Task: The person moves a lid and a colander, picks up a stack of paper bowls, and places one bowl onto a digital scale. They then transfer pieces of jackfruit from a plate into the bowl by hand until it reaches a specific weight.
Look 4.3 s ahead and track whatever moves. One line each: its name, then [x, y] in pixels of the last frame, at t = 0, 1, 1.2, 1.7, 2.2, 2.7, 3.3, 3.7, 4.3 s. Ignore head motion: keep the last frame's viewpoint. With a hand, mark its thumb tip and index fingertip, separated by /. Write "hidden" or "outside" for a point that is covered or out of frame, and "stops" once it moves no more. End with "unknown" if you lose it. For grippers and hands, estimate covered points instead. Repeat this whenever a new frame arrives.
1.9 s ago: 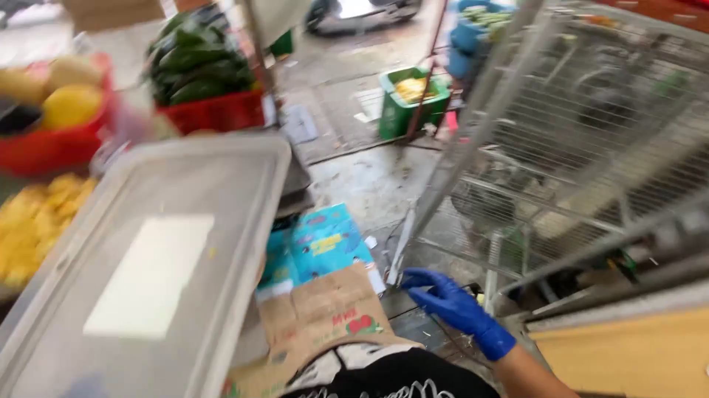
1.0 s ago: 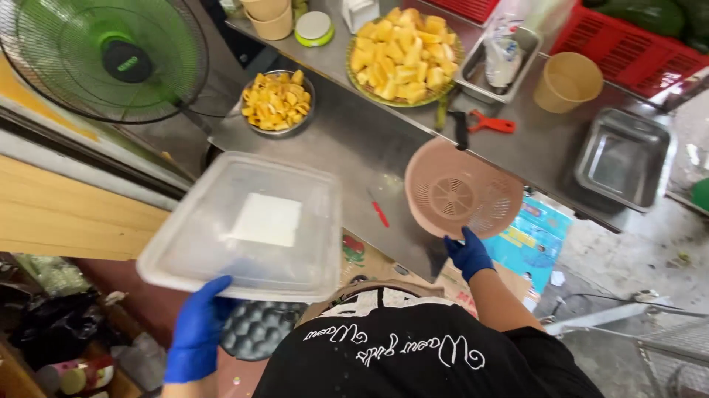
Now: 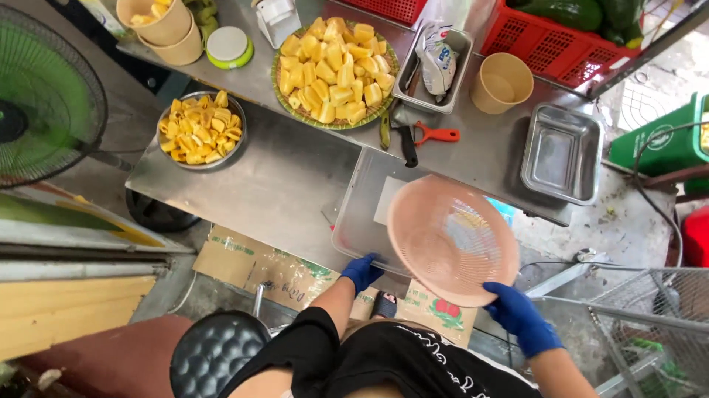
clear plastic lid: [374, 210] [354, 234] stops
pink plastic colander: [452, 240] [392, 198] stops
green plate of jackfruit pieces: [336, 72] [336, 72] [336, 72] [329, 66] [298, 98] [288, 128] [227, 219] [277, 184] [286, 160]
left hand: [376, 249]/[382, 252] [330, 166]/[339, 176] [296, 131]/[304, 135] [297, 109]/[302, 103] [259, 142]/[263, 142] [241, 166]/[243, 164] [181, 264]/[181, 261] [228, 209]/[232, 205] [235, 158]/[244, 155]
right hand: [487, 283]/[483, 282] [451, 240]/[442, 239] [460, 245]/[456, 247] [419, 185]/[415, 179] [359, 79]/[363, 68] [332, 68]/[341, 88] [262, 154]/[256, 171] [312, 136]/[312, 152] [321, 133]/[318, 136]

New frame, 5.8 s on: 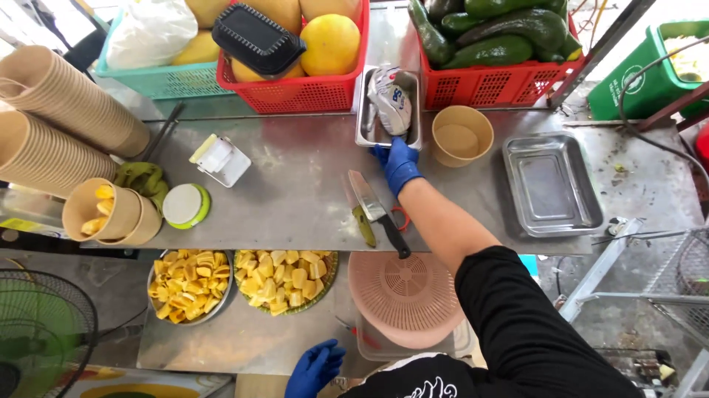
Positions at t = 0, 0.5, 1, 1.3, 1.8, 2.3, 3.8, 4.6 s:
deep steel container with a plastic bag: [389, 107] [397, 90] stops
pair of knives with green and black handles: [371, 213] [371, 213] [346, 195] [367, 184] [374, 147] [381, 112] stops
orange peeler: [401, 218] [401, 218] [401, 218] [401, 218] [401, 218] [404, 216] [399, 101] [399, 101]
brown paper bowl: [461, 136] [461, 136] [461, 136] [461, 136] [461, 136] [461, 136] [152, 109] [198, 102]
left hand: [325, 348]/[334, 340] [309, 341]/[318, 334] [306, 343]/[315, 333] [282, 361]/[291, 351] [288, 367]/[295, 358] [291, 361]/[297, 353] [104, 339]/[113, 322] outside
right hand: [392, 134]/[390, 131] [362, 247]/[380, 210] [357, 225]/[354, 198] [362, 198]/[370, 176] [378, 105]/[380, 108] [421, 219]/[410, 204] [108, 166]/[100, 154] [112, 142]/[127, 133]

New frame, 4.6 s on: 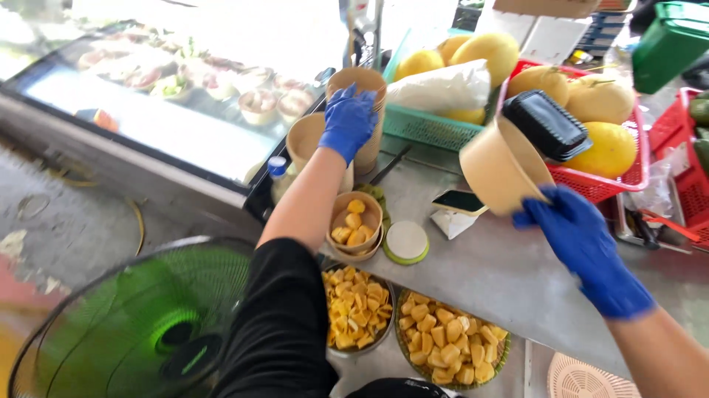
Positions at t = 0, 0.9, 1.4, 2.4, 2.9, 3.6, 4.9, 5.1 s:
clear plastic lid: outside outside outside outside outside outside outside [565, 395]
pink plastic colander: [587, 379] [587, 379] [587, 379] [587, 379] [587, 379] [587, 379] outside outside
brown paper bowl: [505, 168] [435, 125] [390, 40] [411, 92] [351, 102] hidden hidden hidden
paper bowl holding a pink gadget: [357, 84] [317, 19] [283, 20] [284, 21] [284, 22] [375, 84] hidden hidden
short stack of paper bowls: [371, 105] [338, 41] [308, 45] [320, 32] [317, 49] [384, 102] hidden hidden
left hand: [375, 111]/[375, 93] [316, 39]/[311, 30] [288, 44]/[284, 34] [319, 59]/[294, 20] [318, 80]/[300, 47] [378, 112]/[367, 88] [554, 397]/[536, 390] outside
right hand: [532, 205]/[528, 196] [447, 157]/[444, 154] [391, 70]/[393, 65] [418, 121]/[416, 115] [365, 119]/[362, 118] outside outside outside

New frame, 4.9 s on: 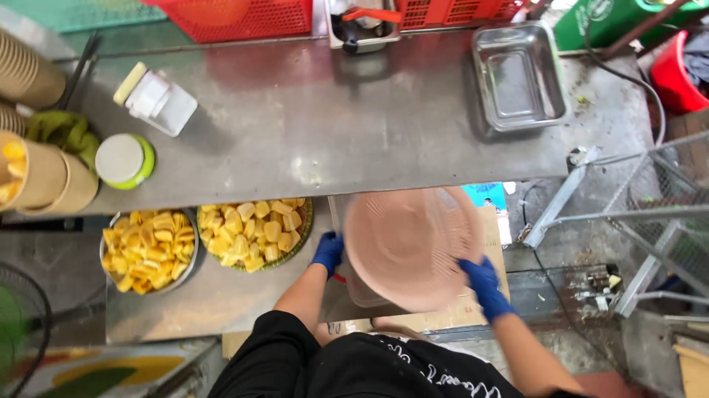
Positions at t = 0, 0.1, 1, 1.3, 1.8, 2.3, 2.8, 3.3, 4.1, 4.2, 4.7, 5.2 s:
clear plastic lid: [360, 282] [375, 225] [454, 287] [307, 192] [314, 194] [524, 166] [412, 114] stops
pink plastic colander: [412, 247] [458, 276] [697, 227] [410, 143] [392, 162] [457, 91] [483, 83] stops
shallow steel tray: [520, 77] [520, 77] [520, 77] [520, 77] [537, 71] [603, 47] [518, 94] hidden hidden hidden hidden [372, 76]
left hand: [348, 235]/[341, 234] [377, 247]/[379, 251] [406, 351]/[429, 331] [401, 244]/[409, 245] [402, 244]/[405, 242] [466, 175]/[477, 163] [352, 238]/[363, 243] [117, 247]/[130, 246] outside outside outside outside
right hand: [458, 258]/[461, 252] [510, 294]/[510, 291] [694, 376]/[680, 358] [501, 190]/[486, 207] [548, 104]/[540, 114] [669, 50]/[675, 64] [570, 90]/[572, 98] [211, 233]/[199, 162] [141, 206]/[153, 163] [157, 200]/[173, 160] [214, 235]/[235, 201] [238, 243]/[261, 215]

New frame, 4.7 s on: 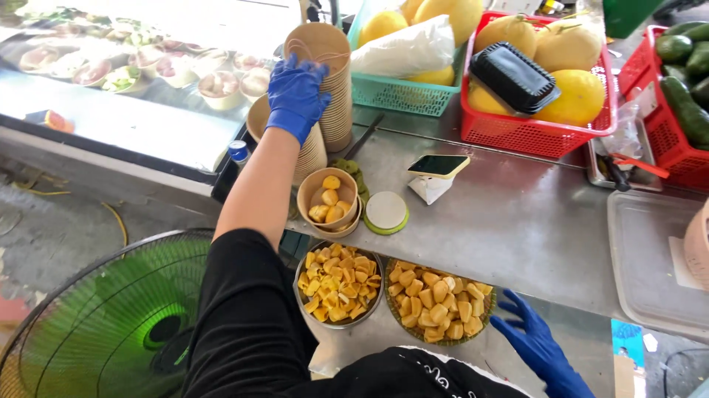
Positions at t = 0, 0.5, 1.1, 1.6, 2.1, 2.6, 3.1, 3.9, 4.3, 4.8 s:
paper bowl holding a pink gadget: [317, 49] [313, 41] [329, 33] [311, 54] [301, 32] [263, 62] [275, 103] [272, 91] [436, 148] [536, 217]
short stack of paper bowls: [335, 80] [334, 70] [333, 84] [333, 84] [323, 60] [282, 91] [297, 132] [291, 115] stops
left hand: [325, 93]/[325, 74] [307, 60]/[310, 54] [315, 68]/[330, 59] [310, 72]/[315, 67] [306, 58]/[303, 50] [274, 100]/[262, 86] [288, 145]/[278, 133] [289, 123]/[276, 119] [411, 184]/[413, 188] [418, 112]/[419, 94]
right hand: [493, 317]/[506, 291] [507, 332]/[521, 310] [501, 339]/[515, 314] [504, 354]/[515, 328] [512, 365]/[526, 338] [508, 355]/[519, 331] [516, 360]/[527, 332] [513, 355]/[523, 328] [495, 281]/[511, 235] [528, 256]/[528, 244]

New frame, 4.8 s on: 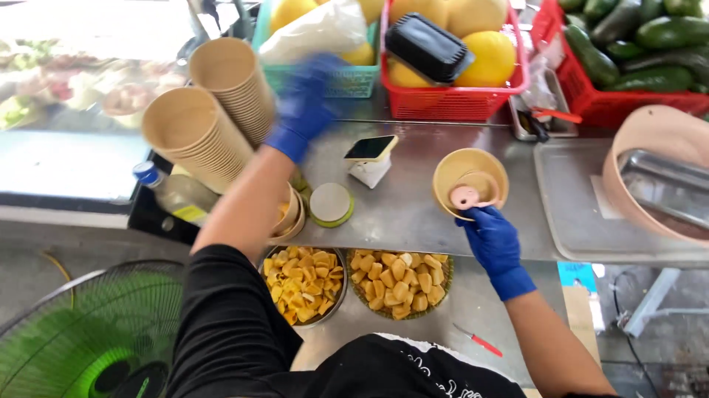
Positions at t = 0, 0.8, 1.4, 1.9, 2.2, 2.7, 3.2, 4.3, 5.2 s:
paper bowl holding a pink gadget: [470, 184] [461, 212] [461, 212] [462, 213] [462, 213] [462, 213] [462, 213] [462, 213] [292, 108]
short stack of paper bowls: [186, 124] [209, 28] [455, 239] [280, 154] [174, 96] [178, 116] stops
brown paper bowl: hidden hidden [480, 247] [571, 282] [570, 281] [481, 265] [495, 275] [469, 312] [346, 341]
stack of brown paper bowls: [227, 75] [227, 75] [227, 75] [227, 75] [227, 75] [227, 75] [231, 53] [431, 277] [310, 330]
left hand: [336, 100]/[332, 80] [199, 18]/[185, 11] [428, 257]/[434, 251] [284, 195]/[271, 206] [208, 126]/[201, 133] [268, 124]/[235, 77] [252, 64]/[253, 63] [448, 336]/[427, 268] [314, 362]/[279, 320]
right hand: [464, 224]/[462, 213] [456, 247]/[456, 232] [461, 284]/[505, 212] [616, 295]/[597, 255] [613, 297]/[596, 257] [509, 271]/[511, 232] [515, 279]/[530, 238] [460, 311]/[441, 281] [307, 157]/[309, 151]

